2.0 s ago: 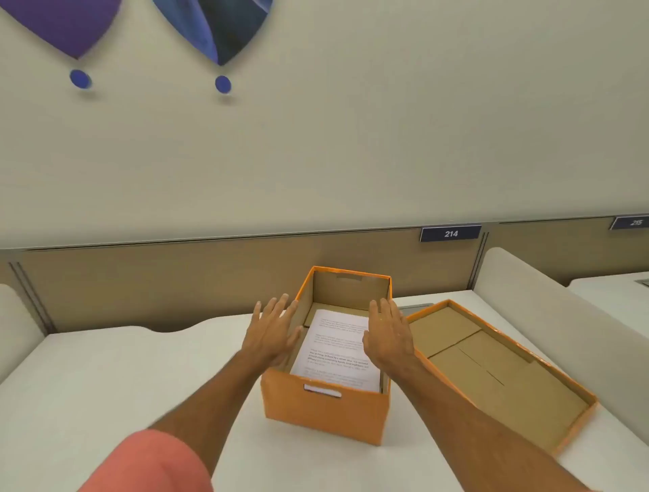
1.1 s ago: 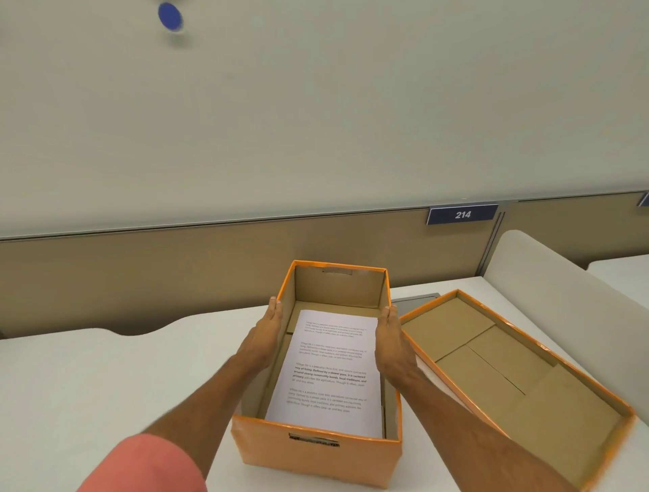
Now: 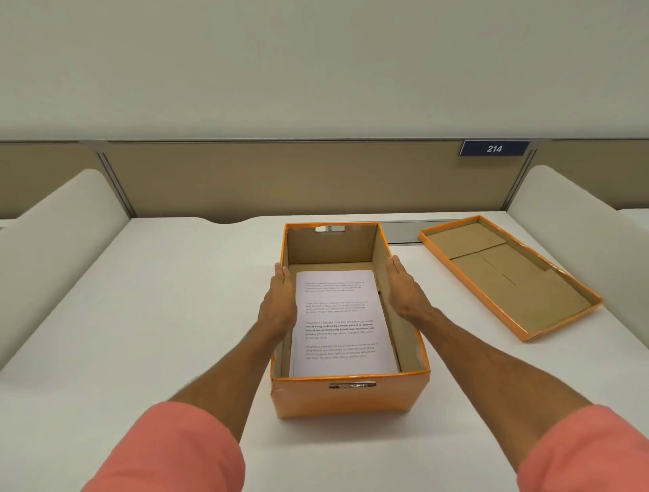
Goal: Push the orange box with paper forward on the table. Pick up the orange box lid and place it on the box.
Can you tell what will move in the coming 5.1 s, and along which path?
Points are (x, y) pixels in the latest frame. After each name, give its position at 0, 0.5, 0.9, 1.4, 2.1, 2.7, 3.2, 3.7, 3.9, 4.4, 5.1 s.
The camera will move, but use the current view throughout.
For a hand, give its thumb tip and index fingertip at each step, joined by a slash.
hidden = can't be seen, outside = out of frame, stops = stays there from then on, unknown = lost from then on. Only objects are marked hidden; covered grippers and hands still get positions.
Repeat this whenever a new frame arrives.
orange cardboard box: (342, 321) (336, 293) stops
orange box lid: (508, 275) (508, 275) (508, 275) (508, 275) (498, 281) (478, 260) (433, 215) (395, 194) (382, 191) (356, 138) (340, 225)
left hand: (300, 283)/(283, 261) (324, 275)/(312, 248) (415, 245)/(398, 219) (487, 256)/(466, 235) (461, 271)/(438, 256) (432, 240)/(421, 222) (374, 195)/(371, 175) (333, 164)/(316, 158) (318, 148)/(330, 154) (305, 160)/(294, 165) (292, 220)/(277, 223)
right hand: (389, 292)/(390, 257) (392, 263)/(399, 241) (449, 243)/(458, 226) (522, 250)/(531, 233) (531, 262)/(535, 250) (523, 245)/(518, 239) (412, 192)/(415, 182) (333, 177)/(319, 179) (327, 163)/(318, 167) (365, 70)/(360, 74) (377, 194)/(384, 186)

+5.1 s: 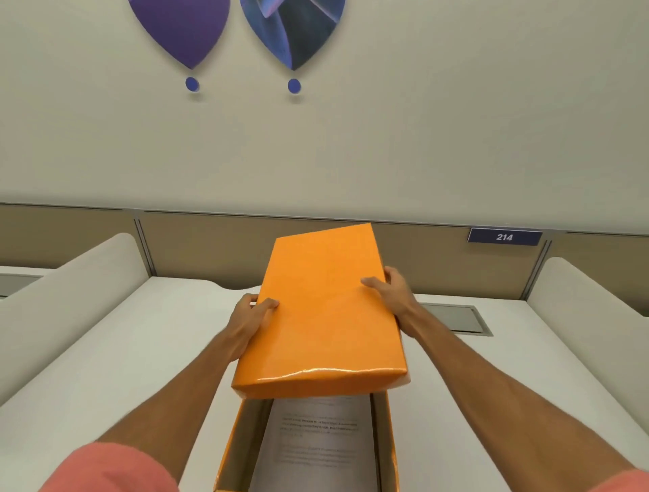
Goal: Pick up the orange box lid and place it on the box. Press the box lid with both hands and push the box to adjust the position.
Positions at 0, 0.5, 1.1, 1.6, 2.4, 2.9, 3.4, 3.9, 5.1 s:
orange cardboard box: (312, 431) (312, 431) (312, 431) (312, 431) (312, 431) (312, 431) outside outside (41, 349)
orange box lid: (322, 309) (319, 364) (318, 384) (314, 395) (317, 397) (320, 398) (320, 399) (316, 400) (199, 313)
left hand: (275, 301)/(264, 301) (270, 349)/(262, 347) (269, 360)/(261, 353) (268, 383)/(249, 357) (293, 357)/(272, 328) (313, 343)/(285, 315) (313, 347)/(284, 315) (300, 387)/(278, 348) (184, 304)/(170, 285)
right hand: (361, 282)/(374, 273) (357, 346)/(371, 336) (359, 368)/(383, 351) (348, 391)/(383, 362) (343, 359)/(372, 347) (334, 340)/(365, 318) (334, 340)/(365, 317) (343, 381)/(382, 355) (220, 297)/(255, 282)

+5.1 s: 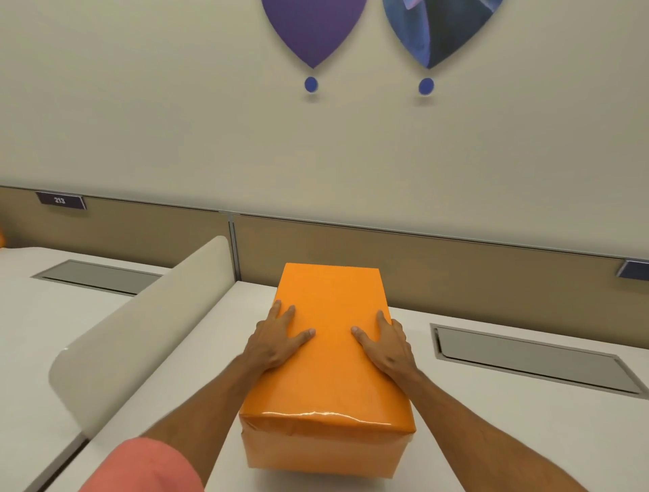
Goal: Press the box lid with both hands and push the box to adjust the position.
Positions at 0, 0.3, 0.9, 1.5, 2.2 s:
orange cardboard box: (322, 453) (263, 408) (225, 372) (216, 365) (213, 365)
orange box lid: (331, 343) (283, 318) (256, 299) (245, 298) (245, 297)
left hand: (312, 330)/(289, 304) (265, 306)/(250, 285) (239, 289)/(233, 272) (232, 288)/(229, 271) (230, 283)/(230, 268)
right hand: (353, 326)/(383, 310) (300, 304)/(331, 291) (270, 289)/(301, 280) (259, 288)/(287, 275) (257, 285)/(282, 277)

